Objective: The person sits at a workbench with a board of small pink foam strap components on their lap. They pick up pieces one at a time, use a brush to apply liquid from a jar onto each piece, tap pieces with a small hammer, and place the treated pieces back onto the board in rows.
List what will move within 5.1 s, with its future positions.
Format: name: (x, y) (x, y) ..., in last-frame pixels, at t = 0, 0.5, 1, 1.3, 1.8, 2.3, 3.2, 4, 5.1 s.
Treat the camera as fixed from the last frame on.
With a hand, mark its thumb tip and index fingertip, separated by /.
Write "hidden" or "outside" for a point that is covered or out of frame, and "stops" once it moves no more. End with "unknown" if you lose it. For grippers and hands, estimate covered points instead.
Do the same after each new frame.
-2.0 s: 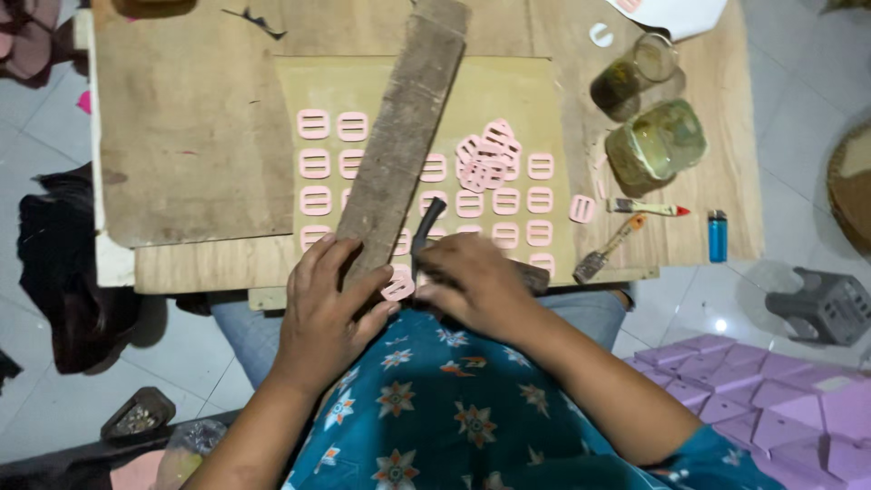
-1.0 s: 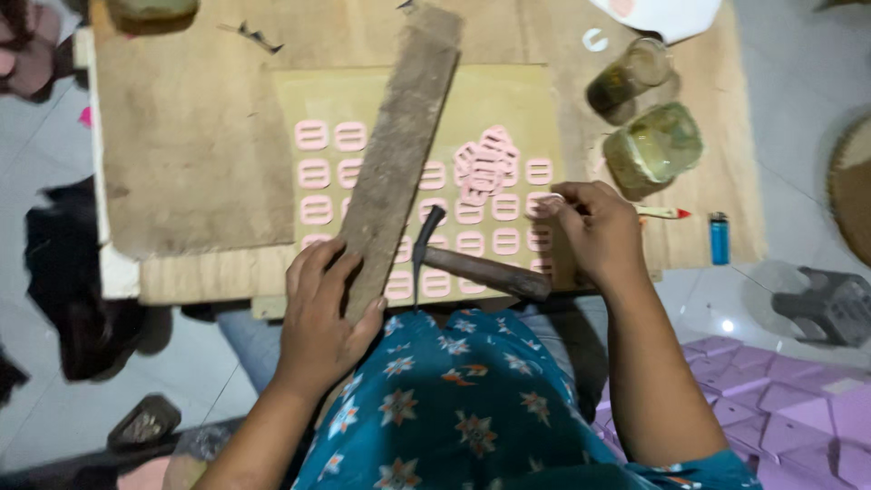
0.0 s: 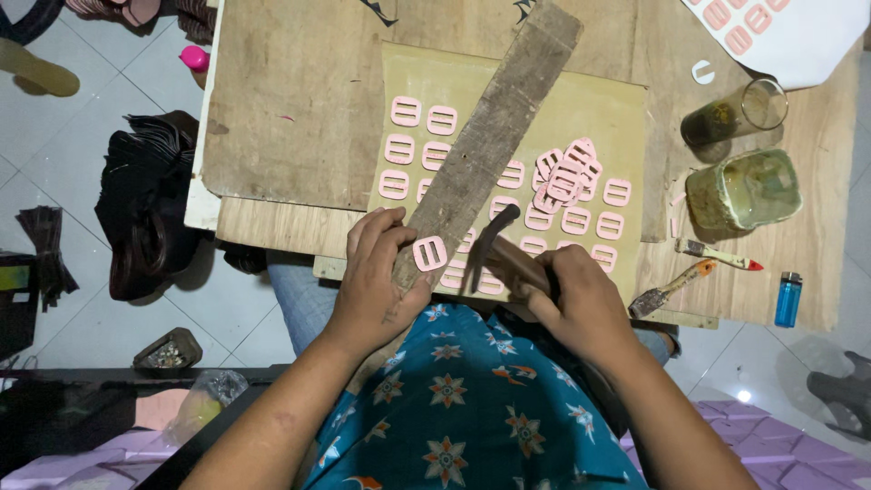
long wooden plank: (472, 184) (470, 189) (469, 186) (470, 189) (466, 189) (466, 188) (464, 198) (436, 201) (454, 203)
small hammer with wooden handle: (520, 269) (485, 273) (492, 268) (485, 287) (505, 270) (482, 273) (535, 276) (562, 271) (561, 261)
left hand: (429, 277)/(412, 234) (428, 274)/(411, 235) (431, 273)/(426, 232) (425, 274)/(414, 234) (421, 273)/(412, 238) (425, 277)/(393, 225) (407, 285)/(399, 253) (577, 292)/(574, 268) (483, 177)/(459, 139)
right hand: (529, 296)/(544, 266) (478, 292)/(481, 268) (478, 296)/(477, 263) (480, 306)/(485, 290) (479, 289)/(474, 250) (459, 296)/(456, 267) (533, 300)/(548, 276) (548, 297)/(576, 273) (522, 301)/(532, 264)

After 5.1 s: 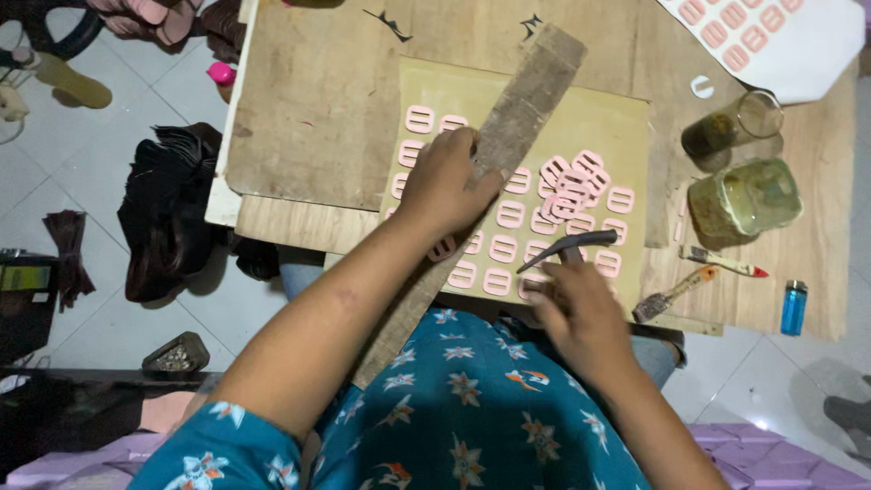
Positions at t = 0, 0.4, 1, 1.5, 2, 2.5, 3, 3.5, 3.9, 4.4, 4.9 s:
long wooden plank: (471, 204) (490, 198) (79, 223) (1, 334) (192, 392) (245, 367) (247, 360) (284, 358) stops
orange-handled glue brush: (674, 293) (674, 293) (674, 293) (674, 293) (674, 293) (674, 293) (674, 293) (674, 293) (674, 293) (675, 290) (827, 234)
pink foam buckle piece: (442, 248) (512, 262) (603, 282) (575, 269) (581, 270) (589, 247) (578, 251) (519, 277) (494, 276) (483, 277) (483, 269)
left hand: (499, 180)/(476, 144) (521, 179)/(494, 104) (96, 236)/outside (52, 324)/outside (168, 358)/(182, 353) (220, 345)/(224, 355) (242, 340)/(247, 352) (351, 273)/(358, 264) (484, 276)/(489, 256) (468, 282)/(474, 264) (463, 274)/(470, 263)
right hand: (534, 303)/(546, 266) (446, 263)/(431, 237) (596, 285)/(599, 269) (573, 275)/(573, 262) (585, 276)/(584, 266) (592, 251)/(596, 243) (584, 258)/(589, 248) (535, 296)/(532, 280) (634, 282)/(644, 270) (658, 292)/(698, 292) (801, 231)/(809, 231)

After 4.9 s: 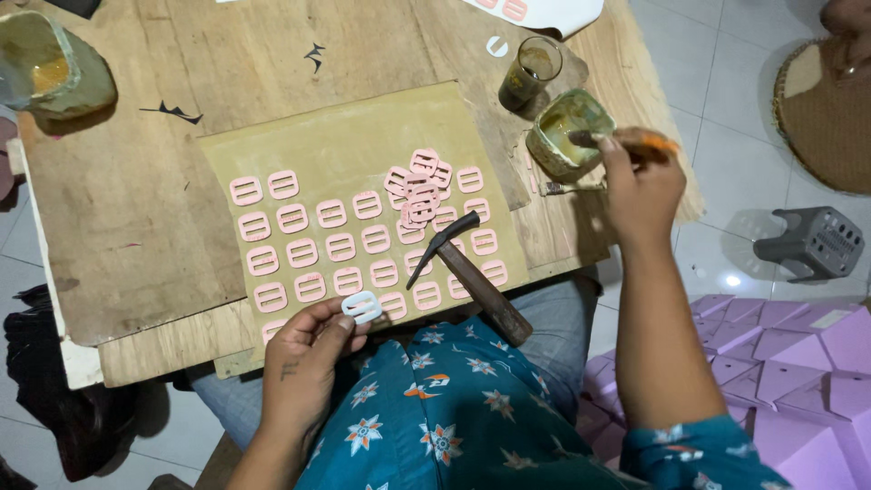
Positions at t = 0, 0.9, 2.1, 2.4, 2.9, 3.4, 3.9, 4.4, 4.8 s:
orange-handled glue brush: (626, 142) (474, 265) (432, 282) (457, 247) (433, 210) (405, 309) (440, 253) (417, 282) (412, 301)
pink foam buckle piece: (361, 308) (375, 268) (360, 263) (361, 268) (320, 261) stops
pink foam buckle piece: (422, 210) (422, 210) (422, 210) (422, 210) (404, 241) (384, 276) (366, 270) stops
left hand: (344, 321)/(350, 305) (364, 280)/(365, 271) (351, 270)/(358, 269) (343, 275)/(352, 273) (306, 271)/(308, 260) (365, 282)/(380, 286) (357, 282)/(365, 266) (360, 285)/(368, 270) (345, 280)/(352, 270)
right hand: (609, 147)/(616, 143) (456, 283)/(454, 261) (408, 290)/(414, 268) (438, 257)/(443, 242) (436, 219)/(431, 197) (407, 305)/(395, 289) (417, 265)/(417, 249) (397, 292)/(391, 275) (395, 309)/(389, 294)

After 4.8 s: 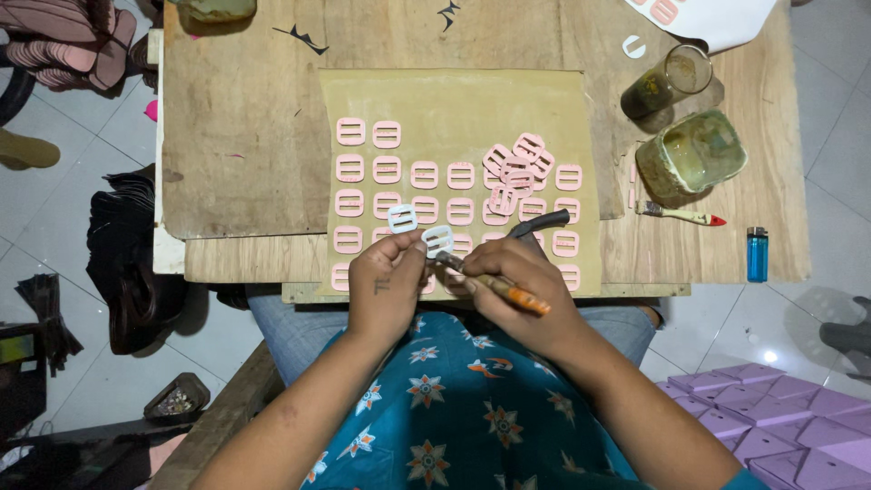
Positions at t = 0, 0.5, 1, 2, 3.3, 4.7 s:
orange-handled glue brush: (495, 284) (508, 254) (493, 280) (470, 294) (650, 223) (510, 281)
pink foam buckle piece: (437, 242) (436, 247) (393, 238) (365, 236) stops
pink foam buckle piece: (504, 200) (504, 200) (504, 200) (445, 270) (437, 254) (444, 254)
left hand: (423, 245)/(430, 238) (422, 250)/(429, 244) (378, 240)/(383, 234) (427, 264)/(443, 262) (420, 261)/(423, 246) (428, 258)/(431, 247)
right hand: (474, 288)/(473, 271) (486, 258)/(488, 245) (473, 288)/(471, 280) (469, 292)/(470, 275) (608, 229)/(617, 214) (487, 285)/(490, 266)

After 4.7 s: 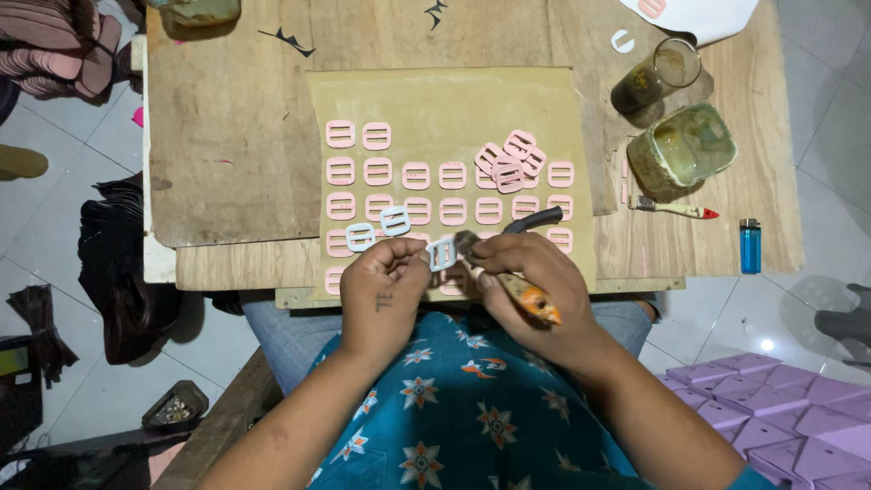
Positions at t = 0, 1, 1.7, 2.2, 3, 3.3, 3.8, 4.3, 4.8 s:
orange-handled glue brush: (508, 279) (515, 276) (679, 199) (511, 184) (517, 272) (754, 164) (698, 142) (684, 180) (521, 274)
pink foam buckle piece: (441, 253) (430, 247) (345, 198) (338, 185) stops
pink foam buckle piece: hidden hidden hidden hidden (446, 256) (422, 259) (412, 258) (428, 251) (447, 246)
pink foam buckle piece: hidden hidden hidden hidden (457, 238) (432, 239) stops
left hand: (424, 258)/(428, 247) (411, 254)/(410, 244) (325, 203)/(327, 188) (331, 212)/(316, 195) (438, 250)/(443, 229) (426, 259)/(426, 240) (399, 262)/(402, 246) (412, 258)/(417, 250) (430, 256)/(435, 245)
right hand: (485, 284)/(487, 265) (484, 278)/(488, 261) (653, 219)/(657, 200) (523, 201)/(519, 162) (499, 265)/(498, 247) (721, 157)/(733, 155) (678, 149)/(693, 138) (668, 181)/(671, 172) (500, 282)/(505, 265)

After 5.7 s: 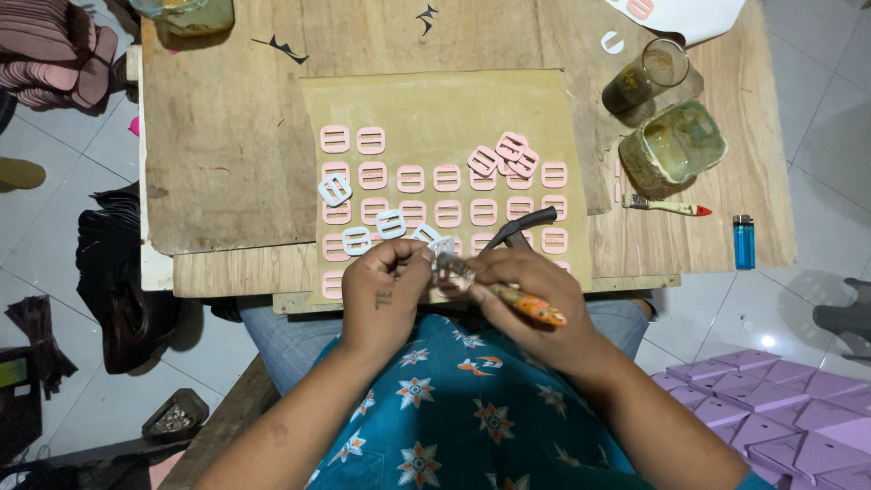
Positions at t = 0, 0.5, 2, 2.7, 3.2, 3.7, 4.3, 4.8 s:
orange-handled glue brush: (504, 291) (531, 255) (462, 245) (500, 244) (482, 262) (482, 265) (476, 273) (532, 173)
pink foam buckle piece: (444, 255) (389, 236) (369, 184) stops
left hand: (428, 253)/(433, 252) (373, 240)/(379, 239) (369, 202)/(367, 190) (413, 247)/(416, 231) (417, 254)/(423, 234) (404, 239)/(411, 232) (402, 239)/(412, 236) (410, 256)/(413, 248)
right hand: (476, 294)/(480, 276) (507, 252)/(513, 246) (449, 257)/(453, 226) (482, 252)/(478, 233) (469, 270)/(461, 252) (466, 275)/(464, 260) (464, 283)/(462, 266) (538, 182)/(526, 157)

